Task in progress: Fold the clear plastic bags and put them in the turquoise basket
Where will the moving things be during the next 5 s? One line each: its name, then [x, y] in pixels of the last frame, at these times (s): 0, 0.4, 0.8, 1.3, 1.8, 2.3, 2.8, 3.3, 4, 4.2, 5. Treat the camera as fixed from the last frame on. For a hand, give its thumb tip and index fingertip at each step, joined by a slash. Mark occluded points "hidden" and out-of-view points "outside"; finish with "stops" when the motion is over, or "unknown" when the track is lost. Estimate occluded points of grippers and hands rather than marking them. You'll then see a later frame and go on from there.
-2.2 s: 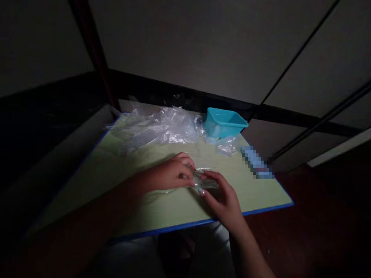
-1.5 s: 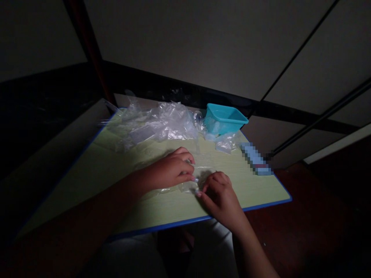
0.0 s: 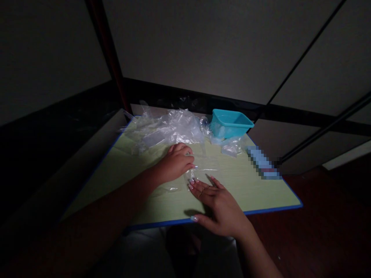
left hand: [194, 167]/[190, 167] [196, 167]/[202, 150] [194, 166]/[199, 147] [191, 158]/[193, 136] [178, 143]/[173, 122] [177, 140]/[178, 128] [173, 141]/[171, 141] [176, 155]/[174, 152] [183, 159]/[183, 154] [183, 158]/[182, 155] [189, 163]/[184, 161]
right hand: [195, 222]/[188, 188] [195, 221]/[188, 189] [194, 223]/[190, 181] [193, 231]/[191, 184] [200, 208]/[196, 165] [208, 144]/[209, 130] [203, 150]/[205, 144] [201, 156]/[206, 156] [210, 152]/[210, 151] [207, 159]/[210, 154] [206, 157]/[206, 153]

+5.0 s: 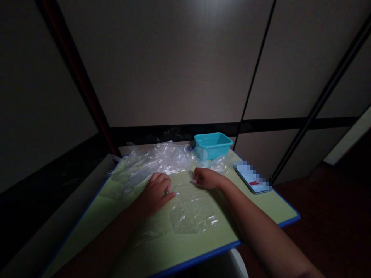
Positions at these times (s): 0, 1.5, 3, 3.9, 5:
clear plastic bag: [179, 211] [178, 203] [181, 197] stops
left hand: [176, 195]/[170, 194] [186, 254]/[202, 237] [181, 204]/[185, 185] [177, 201]/[179, 203] [174, 188]/[177, 192]
right hand: [195, 183]/[195, 179] [194, 175]/[195, 169] [193, 194]/[193, 191] [190, 192]/[194, 188] [195, 193]/[193, 194]

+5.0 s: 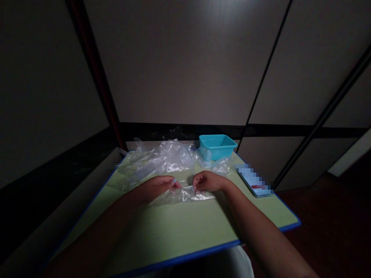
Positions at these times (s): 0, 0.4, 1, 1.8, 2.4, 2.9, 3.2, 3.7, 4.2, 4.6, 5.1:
left hand: [178, 184]/[180, 189] [173, 174]/[180, 176] [179, 197]/[187, 196] [175, 182]/[179, 185] [163, 176]/[181, 172] [158, 172]/[178, 167] [179, 181]/[182, 177] [184, 196]/[185, 187] [177, 190]/[167, 194] [183, 191]/[178, 190] [180, 192]/[176, 194]

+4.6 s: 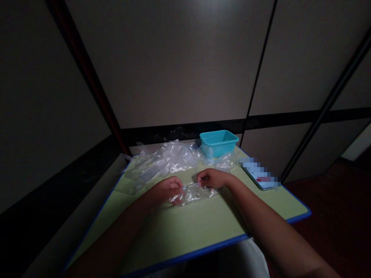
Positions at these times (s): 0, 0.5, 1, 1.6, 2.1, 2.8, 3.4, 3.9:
left hand: [187, 189]/[182, 189] [184, 191]/[181, 193] [180, 190]/[174, 196] [181, 190]/[176, 193] [180, 191]/[173, 196] [180, 192]/[174, 196] [186, 195]/[191, 182] [187, 198]/[195, 186]

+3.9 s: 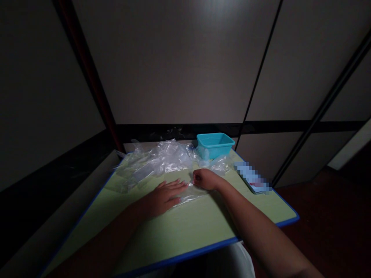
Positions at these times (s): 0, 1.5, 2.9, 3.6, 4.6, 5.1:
left hand: [180, 199]/[189, 187] [179, 202]/[188, 189] [180, 205]/[189, 191] stops
right hand: [194, 182]/[195, 183] [203, 179]/[202, 179] [207, 181]/[205, 179] [209, 174]/[204, 171] [202, 177]/[204, 179] [201, 176]/[203, 176]

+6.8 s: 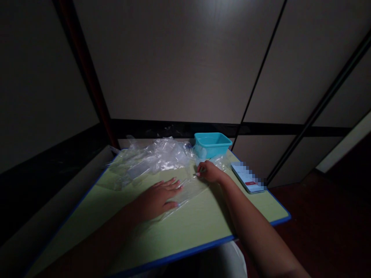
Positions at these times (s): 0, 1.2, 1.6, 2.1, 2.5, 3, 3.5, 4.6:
right hand: [198, 175]/[198, 172] [197, 175]/[199, 175] [197, 175]/[199, 175] [197, 175]/[199, 175] [197, 175]/[200, 174] [199, 165]/[201, 163] [184, 183]/[179, 169] [197, 182]/[192, 167]

